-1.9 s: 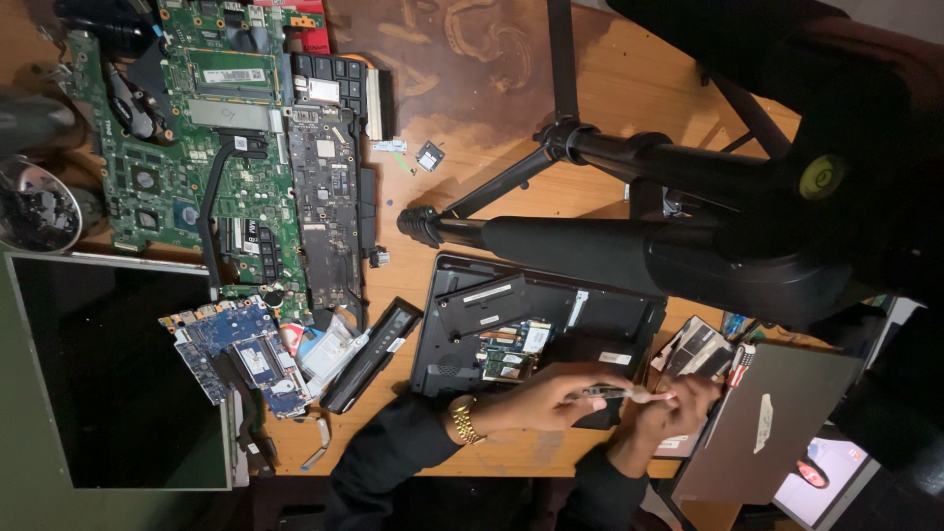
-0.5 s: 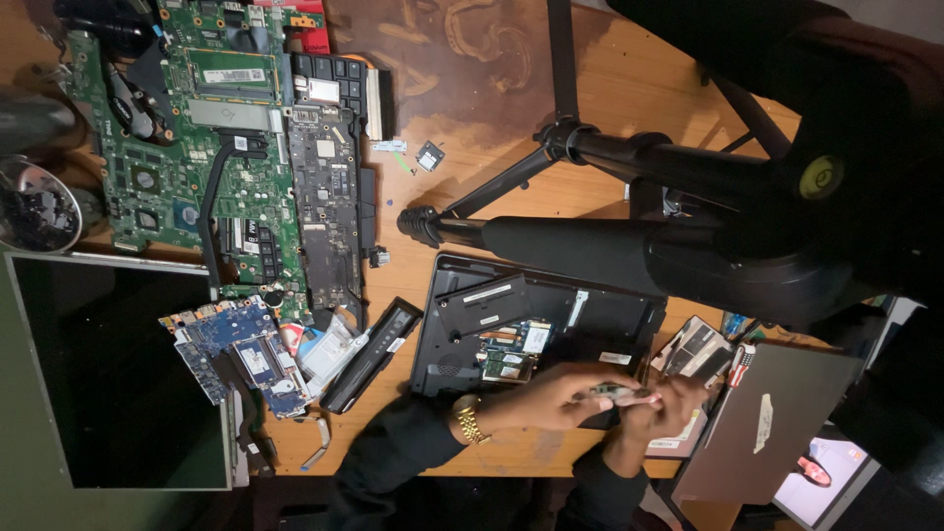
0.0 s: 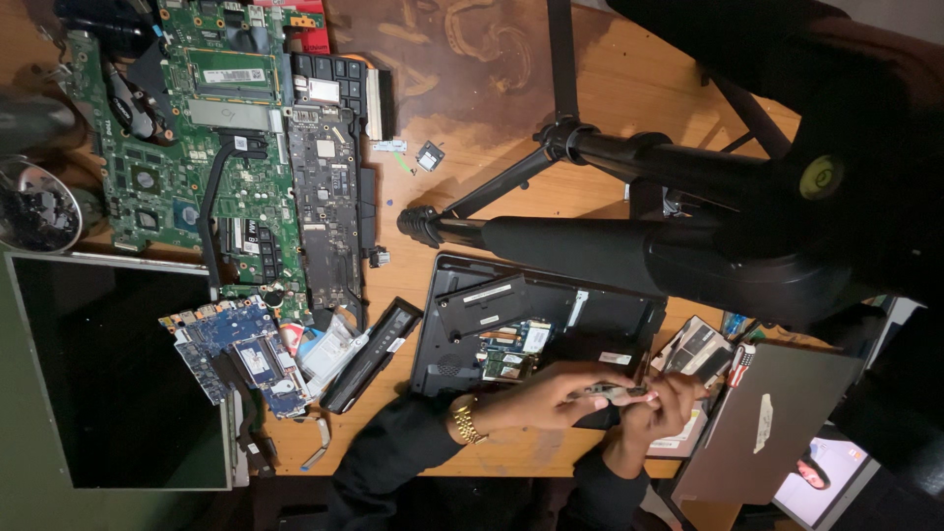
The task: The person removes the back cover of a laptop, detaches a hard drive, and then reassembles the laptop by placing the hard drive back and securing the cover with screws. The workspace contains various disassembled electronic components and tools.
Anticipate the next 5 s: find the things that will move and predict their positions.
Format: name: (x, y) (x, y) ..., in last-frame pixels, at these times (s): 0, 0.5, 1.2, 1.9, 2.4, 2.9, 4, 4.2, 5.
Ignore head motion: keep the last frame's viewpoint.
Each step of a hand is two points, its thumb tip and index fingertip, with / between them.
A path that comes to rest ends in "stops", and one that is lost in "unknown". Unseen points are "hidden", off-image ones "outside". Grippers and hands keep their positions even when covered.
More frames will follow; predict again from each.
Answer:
hard drive in perforated metal caddy: (615, 391) (608, 392) (605, 398) (614, 384) (600, 365) (604, 365) (593, 368) (597, 381) (605, 404)
pink toothbrush: (642, 397) (664, 417) (615, 444) (634, 393) (648, 379) (628, 371) (686, 380) stops
left hand: (604, 407)/(631, 384) (613, 411)/(633, 392) (619, 410)/(629, 397) (597, 386)/(606, 381) (584, 379)/(596, 364) (599, 376)/(608, 362) (588, 378)/(594, 364) (595, 389)/(601, 372) (600, 406)/(607, 390)
right hand: (645, 389)/(647, 381) (673, 407)/(669, 393) (646, 409)/(634, 400) (649, 391)/(650, 383) (661, 380)/(659, 377) (645, 371)/(644, 366) (593, 380)/(604, 375) (599, 379)/(611, 379) (614, 389)/(610, 382)

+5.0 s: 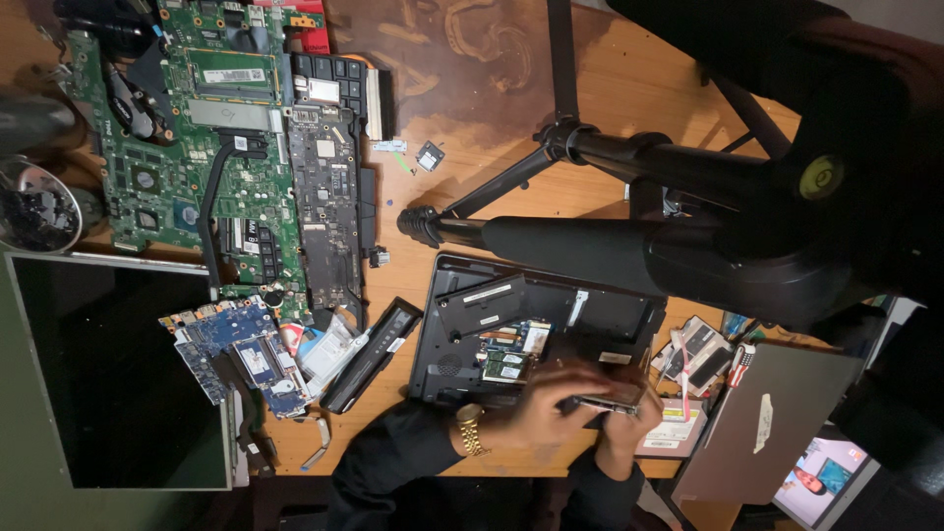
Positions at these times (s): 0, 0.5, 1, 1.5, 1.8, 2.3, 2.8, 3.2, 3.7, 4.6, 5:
hard drive in perforated metal caddy: (605, 404) (614, 395) (639, 347) (615, 321) stops
left hand: (601, 406)/(607, 390) (607, 404)/(607, 395) (533, 353)/(537, 327) (549, 338)/(554, 301) stops
right hand: (615, 389)/(610, 383) (638, 405)/(629, 395) (676, 368)/(660, 380) (648, 320)/(648, 342) (644, 319)/(647, 346) (639, 317)/(643, 341) (634, 314)/(643, 332) (635, 318)/(643, 339) (637, 321)/(641, 339) (652, 332)/(653, 353) (645, 327)/(646, 344)

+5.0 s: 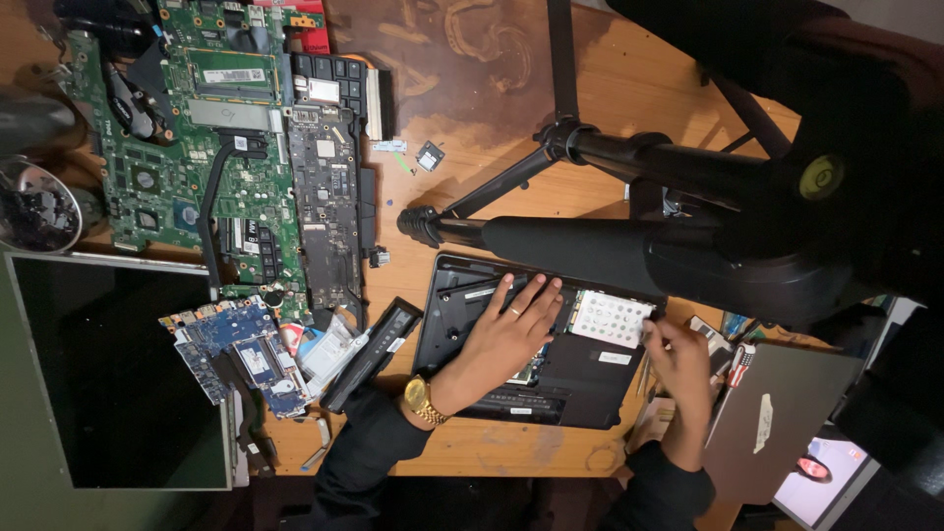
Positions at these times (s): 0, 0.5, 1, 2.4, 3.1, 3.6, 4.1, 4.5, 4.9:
black plastic drive bay cover: (470, 302) (470, 302) (470, 302) (470, 302) (505, 298) (495, 313) (548, 368) (557, 394) (602, 400)
left hand: (551, 340)/(557, 299) (551, 339)/(557, 299) (551, 340)/(557, 299) (550, 340)/(561, 297) (499, 327)/(493, 272) (472, 346)/(504, 299) (537, 368)/(547, 337) (577, 384)/(578, 357) (569, 386)/(577, 368)
right hand: (645, 327)/(646, 344) (636, 318)/(645, 336) (627, 314)/(641, 333) (573, 329)/(632, 338) (644, 349)/(644, 342) (637, 354)/(635, 349) (545, 396)/(553, 405) (554, 423)/(566, 418) (606, 417)/(654, 408)

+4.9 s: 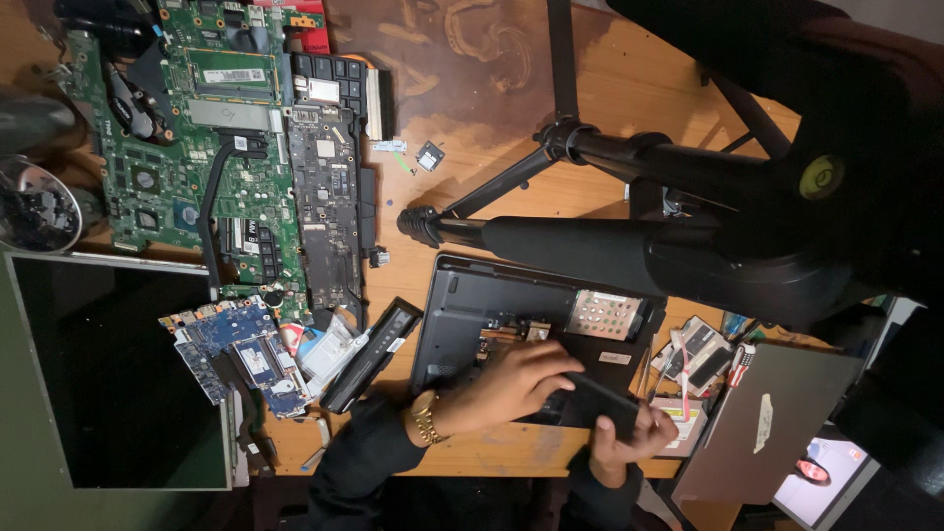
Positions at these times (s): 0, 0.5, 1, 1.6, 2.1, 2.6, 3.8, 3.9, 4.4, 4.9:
black plastic drive bay cover: (602, 401) (644, 344) (619, 326) stops
left hand: (569, 387)/(577, 368) (530, 339)/(554, 311) (528, 328)/(549, 300) (528, 327)/(549, 298) (528, 327)/(548, 299) (528, 328)/(549, 298) (586, 346)/(601, 294) (586, 345)/(600, 295) (583, 348)/(597, 301) (564, 318)/(585, 297)
right hand: (606, 417)/(653, 409) (664, 361)/(702, 348) (640, 338)/(678, 322) (636, 336)/(674, 316) (638, 340)/(676, 323) (636, 337)/(673, 318) (628, 330)/(668, 312) (631, 331)/(670, 314) (630, 333)/(672, 316) (603, 333)/(670, 313)

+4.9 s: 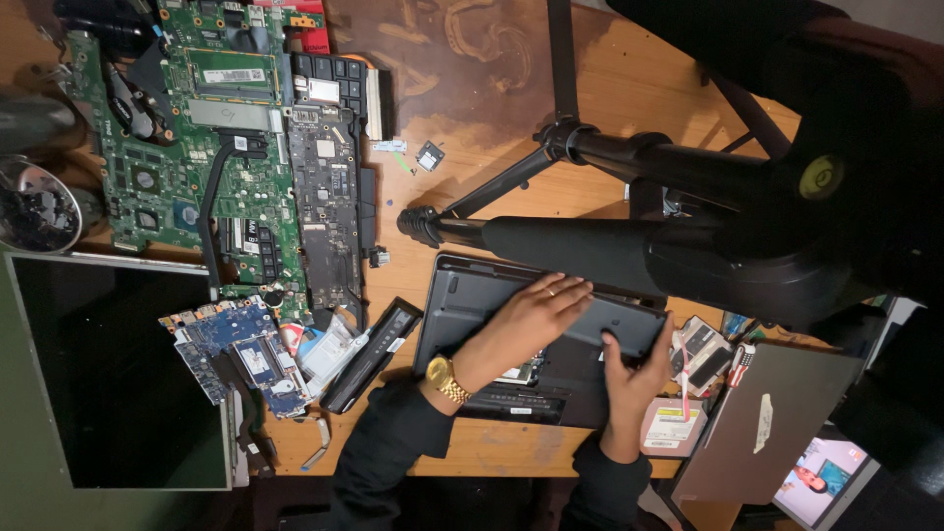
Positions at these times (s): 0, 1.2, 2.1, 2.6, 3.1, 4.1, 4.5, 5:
red and white handled screwdriver: (739, 367) (739, 367) (739, 367) (739, 367) (739, 367) (760, 461) (728, 418) (707, 419)
left hand: (564, 318)/(585, 296) (565, 317)/(596, 285) (572, 329)/(584, 305) (580, 333)/(601, 305) (583, 334)/(599, 302) (611, 338)/(611, 306) (611, 339)/(611, 307) (650, 359)/(654, 355)
right hand: (603, 333)/(670, 313) (578, 344)/(661, 305) (629, 330)/(647, 297) (621, 338)/(647, 299) (743, 398)/(740, 395) (753, 463)/(756, 441) (695, 400)/(708, 385) (666, 373)/(674, 371)

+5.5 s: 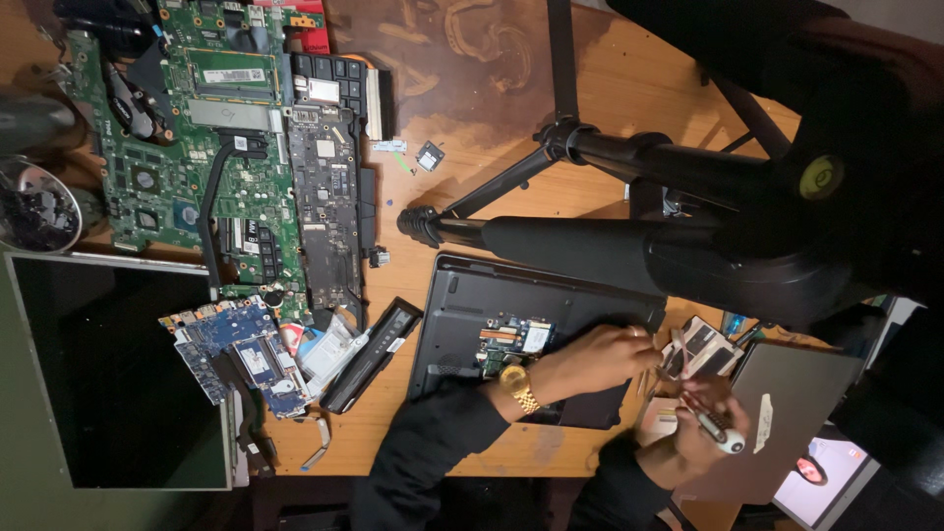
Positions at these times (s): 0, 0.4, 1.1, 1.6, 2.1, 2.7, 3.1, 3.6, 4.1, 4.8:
red and white handled screwdriver: (708, 422) (709, 421) (717, 419) (728, 397) (723, 424) (715, 421) (707, 428) (712, 419) (766, 391) (721, 380)
left hand: (641, 358)/(654, 359) (648, 363)/(650, 359) (657, 364)/(663, 361) (657, 359)/(662, 354) (650, 366)/(659, 362) (649, 363)/(659, 357) (640, 366)/(648, 366) (636, 361)/(645, 357) (603, 354)/(616, 323) (652, 332)/(659, 320)
right hand: (684, 406)/(711, 387) (672, 390)/(683, 379) (692, 399)/(691, 386) (697, 367)/(703, 361) (705, 404)/(677, 388) (682, 390)/(681, 381) (674, 401)/(679, 386) (679, 390)/(680, 382) (729, 357)/(726, 353) (676, 338)/(700, 342)

